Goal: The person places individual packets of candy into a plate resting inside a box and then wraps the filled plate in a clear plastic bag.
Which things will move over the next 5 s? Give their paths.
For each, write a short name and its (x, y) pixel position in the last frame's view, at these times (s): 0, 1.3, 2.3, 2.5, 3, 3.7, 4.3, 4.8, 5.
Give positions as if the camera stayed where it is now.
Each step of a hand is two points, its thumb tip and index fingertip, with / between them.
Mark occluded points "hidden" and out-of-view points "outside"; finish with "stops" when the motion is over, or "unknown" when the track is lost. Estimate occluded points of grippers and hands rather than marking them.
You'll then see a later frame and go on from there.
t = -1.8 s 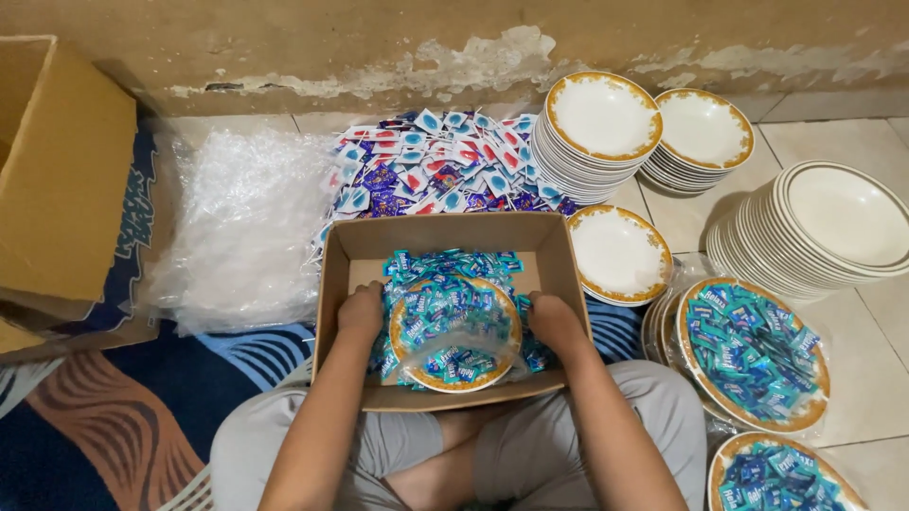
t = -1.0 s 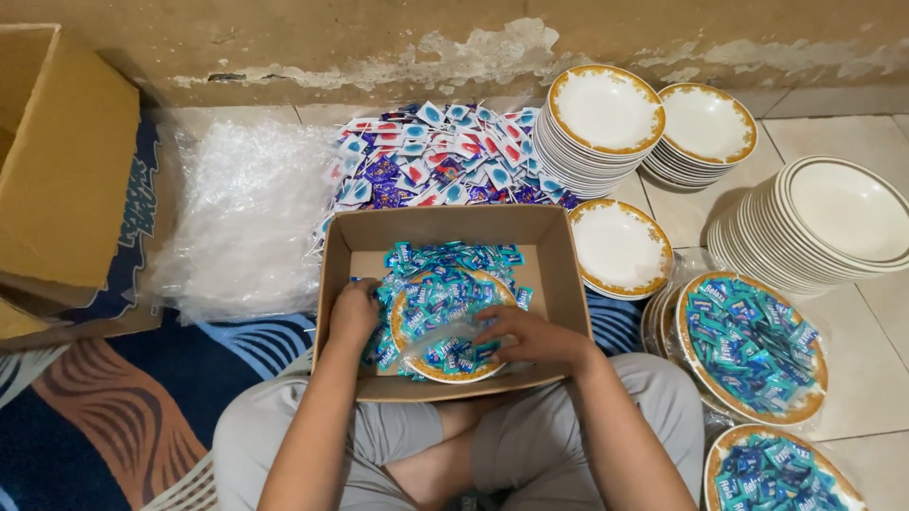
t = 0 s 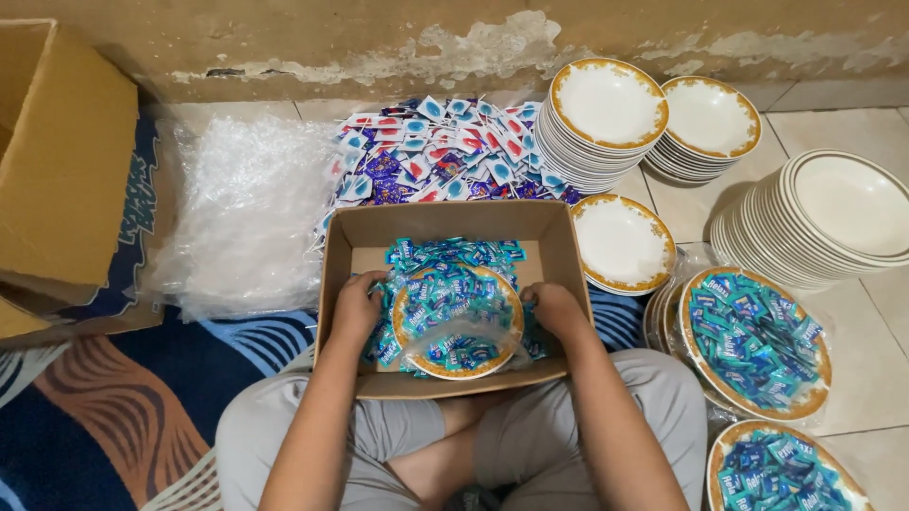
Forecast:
gold-rimmed plate of blue candy packets: (457, 321) (457, 321) (457, 321) (457, 321) (453, 335) (452, 363) stops
clear plastic bag: (457, 335) (451, 330) (457, 329) (460, 327) (458, 349) (457, 372) (458, 374) (461, 376) (463, 381)
left hand: (380, 296)/(386, 277) (396, 332)/(401, 321) (408, 356)/(409, 345) (404, 342)/(395, 340) (397, 369)/(398, 356) (399, 448)/(396, 434) (393, 454)/(404, 436) (391, 462)/(410, 444) (391, 472)/(410, 445)
right hand: (535, 307)/(527, 300) (478, 350)/(465, 326) (516, 345)/(517, 338) (517, 336)/(525, 330) (536, 368)/(535, 355) (540, 405)/(539, 396) (542, 414)/(543, 402) (546, 420)/(555, 424) (545, 425)/(542, 412)

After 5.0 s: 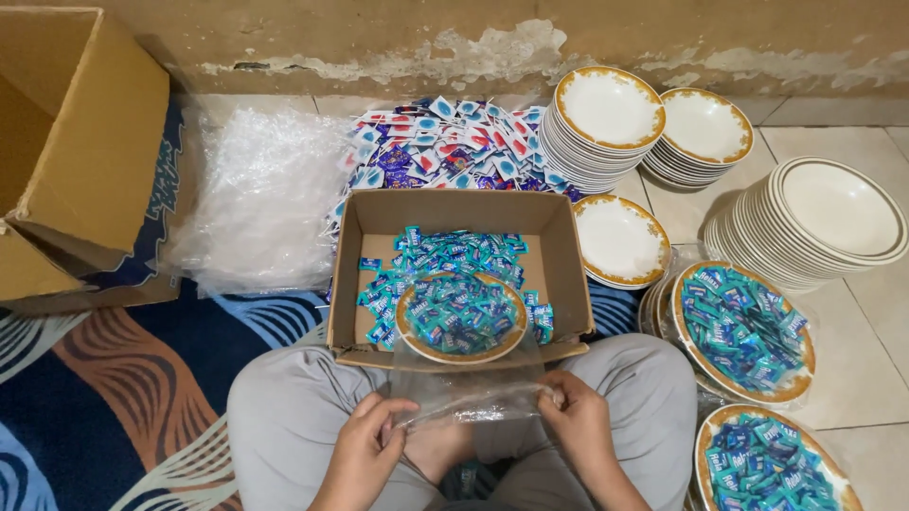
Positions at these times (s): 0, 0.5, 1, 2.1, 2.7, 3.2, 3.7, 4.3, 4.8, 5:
gold-rimmed plate of blue candy packets: (462, 317) (462, 317) (462, 317) (462, 317) (469, 270) (484, 245) (479, 250) (457, 273) (508, 310) (541, 334)
clear plastic bag: (466, 359) (468, 363) (471, 364) (471, 352) (466, 338) (476, 320) (479, 308) (470, 313) (495, 328) (517, 350)
left hand: (397, 437)/(416, 412) (392, 442)/(410, 433) (393, 441)/(412, 427) (401, 298)/(387, 285) (417, 303)/(405, 269) (406, 310)/(389, 275) (406, 294)/(438, 287) (388, 304)/(408, 294) (421, 343)/(445, 325) (440, 352)/(468, 336)
right hand: (543, 399)/(540, 388) (554, 404)/(556, 398) (563, 404)/(560, 393) (572, 276)/(571, 276) (514, 262)/(513, 271) (557, 252)/(541, 254) (548, 259)/(530, 258) (625, 296)/(623, 264) (593, 335)/(551, 326) (609, 368)/(575, 345)

